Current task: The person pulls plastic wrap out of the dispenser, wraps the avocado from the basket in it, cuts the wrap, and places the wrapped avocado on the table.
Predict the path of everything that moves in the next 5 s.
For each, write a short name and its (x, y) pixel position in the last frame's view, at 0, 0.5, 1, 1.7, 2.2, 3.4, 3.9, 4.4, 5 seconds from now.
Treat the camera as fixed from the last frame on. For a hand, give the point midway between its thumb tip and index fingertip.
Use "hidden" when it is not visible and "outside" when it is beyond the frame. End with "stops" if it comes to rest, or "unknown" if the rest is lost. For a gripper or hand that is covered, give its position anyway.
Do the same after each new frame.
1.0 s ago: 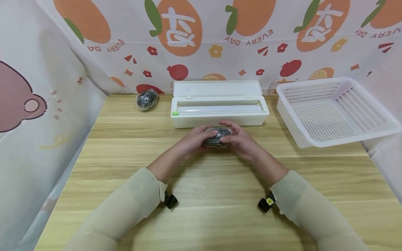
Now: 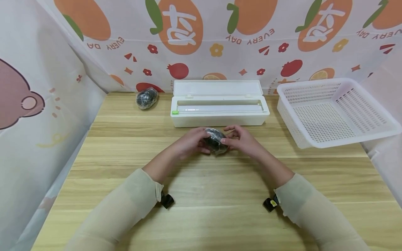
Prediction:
plastic-wrapped dark avocado: (215, 141) (216, 141) (215, 144) (216, 146) (217, 146) (224, 146) stops
left hand: (201, 134) (207, 136) (209, 140) (206, 139) (204, 138) (209, 138) (207, 137) (213, 140) (208, 136)

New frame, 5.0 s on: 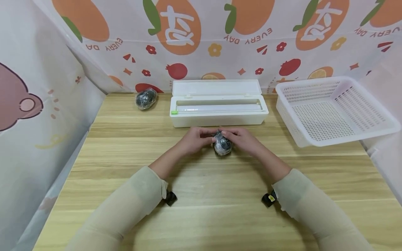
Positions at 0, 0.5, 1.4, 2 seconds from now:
plastic-wrapped dark avocado: (222, 144) (217, 138) (216, 136) hidden
left hand: (207, 135) (201, 130) (198, 133) unknown

